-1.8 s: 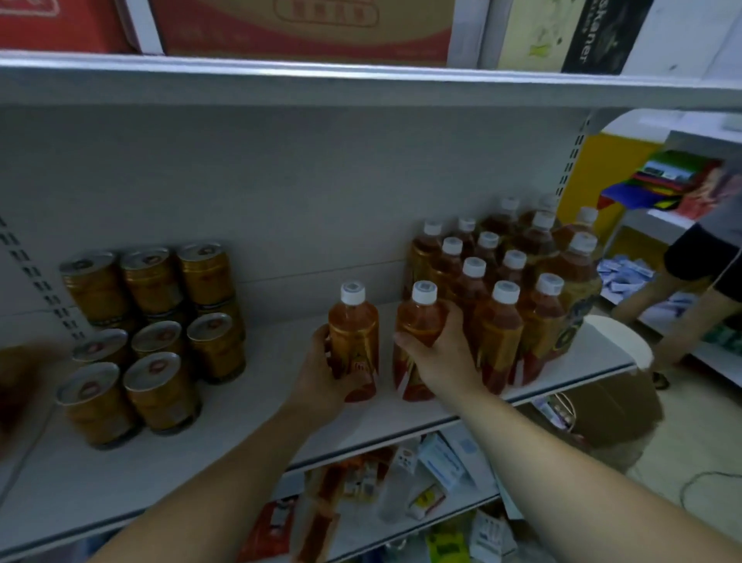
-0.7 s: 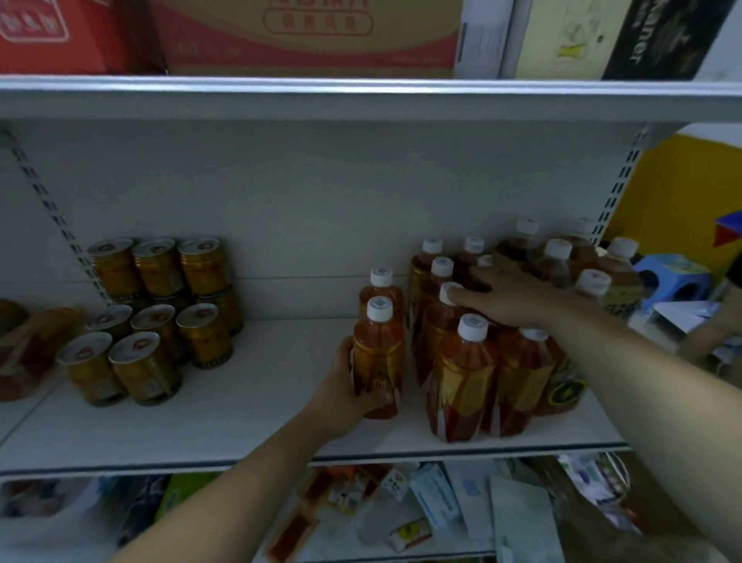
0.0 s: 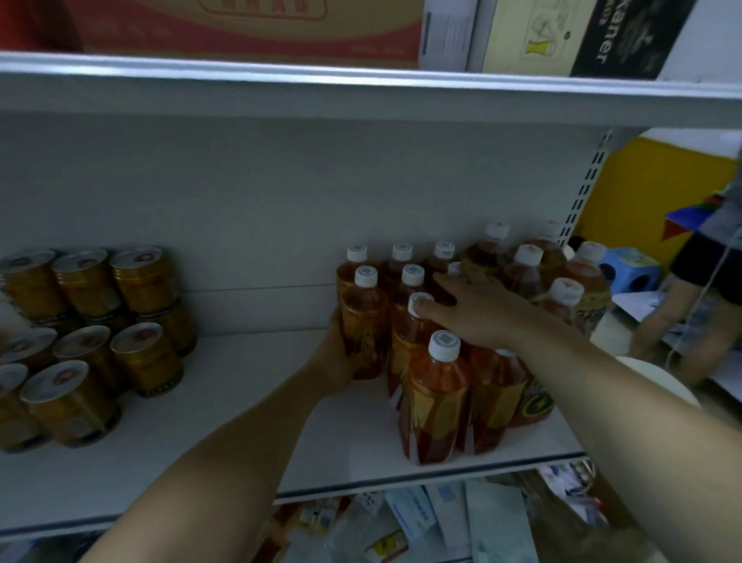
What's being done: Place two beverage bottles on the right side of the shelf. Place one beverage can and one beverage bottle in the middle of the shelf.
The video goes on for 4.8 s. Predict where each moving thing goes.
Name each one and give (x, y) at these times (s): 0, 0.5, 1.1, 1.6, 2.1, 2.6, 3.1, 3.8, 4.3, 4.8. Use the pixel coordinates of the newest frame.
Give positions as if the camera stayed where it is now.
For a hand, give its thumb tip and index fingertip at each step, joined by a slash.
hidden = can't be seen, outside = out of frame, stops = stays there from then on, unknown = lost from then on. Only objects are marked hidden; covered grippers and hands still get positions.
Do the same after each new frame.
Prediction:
amber tea bottle with white cap: outside outside outside outside outside outside outside (180, 423) (212, 387) (215, 386)
gold drink can: hidden hidden outside outside outside outside outside (84, 431) (132, 403) (137, 399)
left hand: (374, 358)/(349, 304) (322, 368)/(299, 317) outside outside outside outside outside (95, 467)/(70, 374) (128, 408)/(126, 342) (143, 402)/(151, 340)
right hand: (413, 303)/(431, 270) (397, 294)/(411, 273) outside outside outside outside outside (144, 449)/(184, 383) (187, 419)/(226, 355) (196, 407)/(224, 352)

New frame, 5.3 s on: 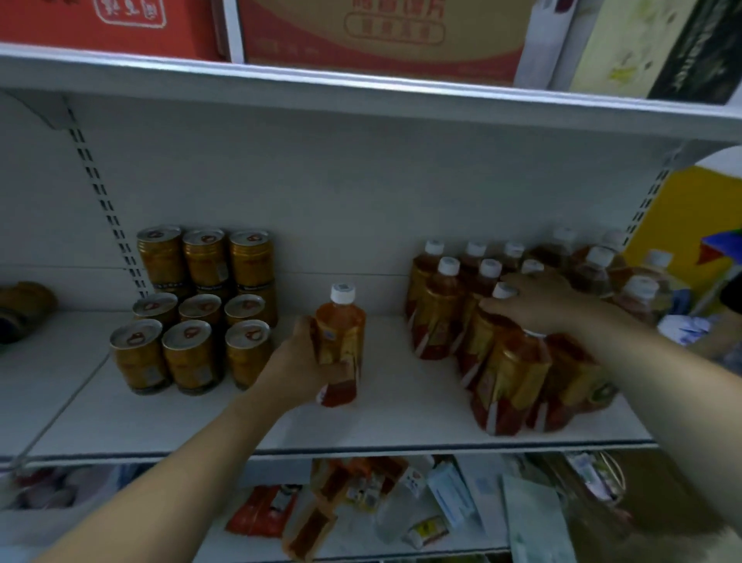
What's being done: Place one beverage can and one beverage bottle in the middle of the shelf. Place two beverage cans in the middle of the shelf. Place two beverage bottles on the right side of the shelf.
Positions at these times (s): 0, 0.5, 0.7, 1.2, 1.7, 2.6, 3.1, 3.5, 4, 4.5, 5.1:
amber tea bottle with white cap: (339, 346) (441, 349) (447, 338) (447, 332) stops
gold drink can: outside outside outside outside outside outside outside outside outside (121, 398) (122, 392)
gold drink can: outside outside outside outside outside outside outside outside (11, 387) (170, 396) (155, 397)
left hand: (349, 367)/(323, 331) (453, 378)/(432, 319) (463, 365)/(438, 310) (399, 359)/(373, 304) (7, 414)/outside outside outside outside outside (122, 429)/(125, 363) (29, 390)/(39, 336)
right hand: (473, 299)/(493, 286) (477, 294)/(492, 278) (480, 294)/(493, 284) (447, 273)/(465, 255) (71, 323)/(114, 297) outside outside outside (14, 395)/(39, 340) (154, 417)/(180, 363) (62, 329)/(112, 278)

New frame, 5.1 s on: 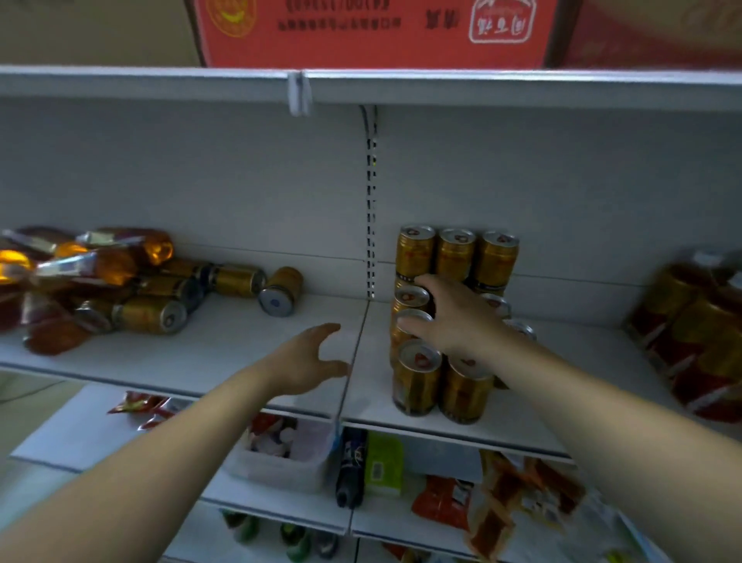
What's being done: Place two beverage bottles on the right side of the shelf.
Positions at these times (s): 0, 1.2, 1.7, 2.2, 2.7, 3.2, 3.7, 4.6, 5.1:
amber tea bottle with white cap: outside outside (6, 258) outside (232, 376) (601, 488) (721, 403) outside outside
amber tea bottle with white cap: (81, 268) (81, 268) (82, 247) (100, 260) (349, 466) outside outside outside (665, 393)
left hand: (352, 363)/(339, 317) outside (10, 270)/(29, 234) (2, 229)/(7, 190) (255, 386)/(262, 328) (661, 532)/(640, 422) outside outside (610, 435)/(586, 378)
right hand: (395, 316)/(412, 273) (38, 283)/(58, 250) (36, 258)/(70, 215) (56, 244)/(97, 215) (275, 421)/(405, 386) outside outside outside (653, 393)/(682, 348)

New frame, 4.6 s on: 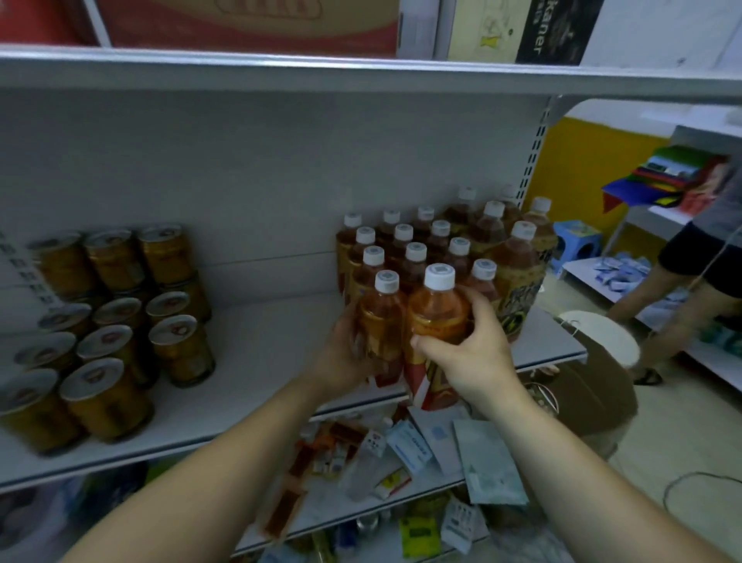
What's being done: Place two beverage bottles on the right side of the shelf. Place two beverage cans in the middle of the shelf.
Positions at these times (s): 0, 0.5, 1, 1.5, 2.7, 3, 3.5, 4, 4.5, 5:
amber tea bottle with white cap: (437, 338) (285, 348) (302, 320) (321, 270) hidden hidden hidden hidden hidden hidden
left hand: (392, 358)/(368, 294) (266, 398)/(258, 350) (311, 350)/(285, 314) (324, 287)/(307, 271) outside outside outside outside outside outside
right hand: (409, 339)/(442, 288) (260, 354)/(287, 305) (344, 244)/(364, 225) (364, 262)/(369, 230) outside outside outside outside outside outside

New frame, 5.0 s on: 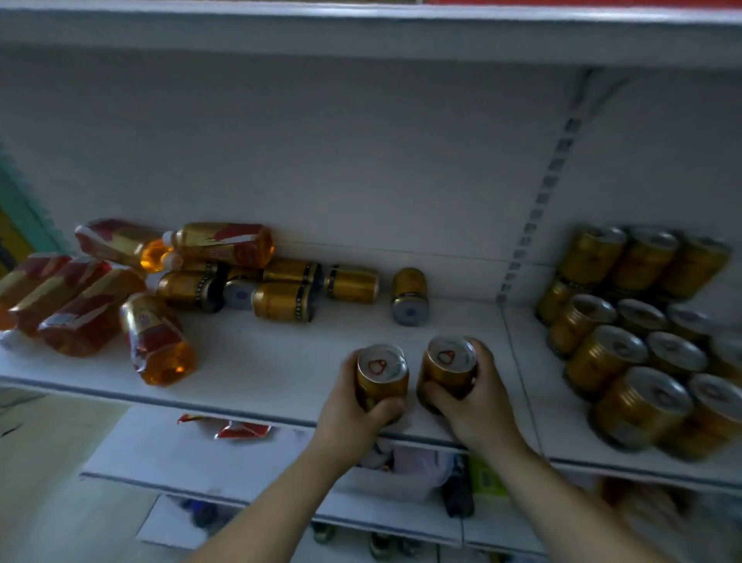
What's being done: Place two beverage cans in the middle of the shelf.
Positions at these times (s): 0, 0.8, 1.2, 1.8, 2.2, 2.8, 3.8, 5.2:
gold drink can: (381, 378) (701, 359) (639, 318) (614, 286) (603, 279) hidden hidden hidden
gold drink can: (448, 373) outside outside outside outside stops
gold drink can: (282, 302) (282, 302) (282, 302) (282, 302) (282, 302) (282, 302) (286, 301) (572, 312)
left hand: (402, 405)/(376, 352) (718, 379)/(722, 337) (663, 329)/(629, 290) (626, 293)/(598, 255) (617, 285)/(578, 246) (470, 363)/(437, 315) (285, 326)/(291, 272) (450, 392)/(460, 319)
right hand: (418, 389)/(447, 342) outside (741, 437)/outside (696, 388)/(697, 325) (698, 390)/(695, 328) (545, 299)/(555, 260) (388, 329)/(403, 296) (538, 314)/(590, 269)

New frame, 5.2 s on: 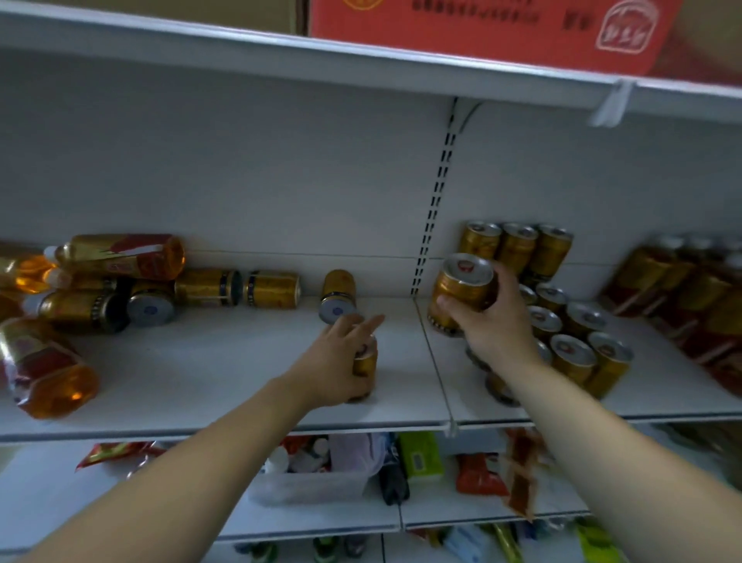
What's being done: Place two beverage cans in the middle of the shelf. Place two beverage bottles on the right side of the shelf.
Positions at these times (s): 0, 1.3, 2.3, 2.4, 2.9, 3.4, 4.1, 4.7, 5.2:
gold drink can: (463, 294) (535, 267) stops
gold drink can: (272, 289) (272, 289) (280, 315) (287, 322) (333, 351) (408, 360) (522, 293) (512, 294) hidden
gold drink can: (337, 296) (337, 296) (356, 326) (364, 323) (399, 341) (515, 333) (595, 269) stops
left hand: (372, 378)/(376, 311) (374, 306)/(349, 264) (285, 337)/(289, 288) (292, 344)/(289, 291) (353, 370)/(322, 325) (424, 365)/(403, 329) (546, 304)/(511, 262) (530, 320)/(497, 270) (313, 340)/(290, 291)
right hand: (436, 298)/(473, 257) (440, 253)/(446, 214) (337, 342)/(356, 303) (344, 340)/(365, 303) (377, 360)/(404, 321) (487, 341)/(533, 290) (559, 280)/(582, 247) (552, 281)/(565, 245) (376, 262)/(382, 218)

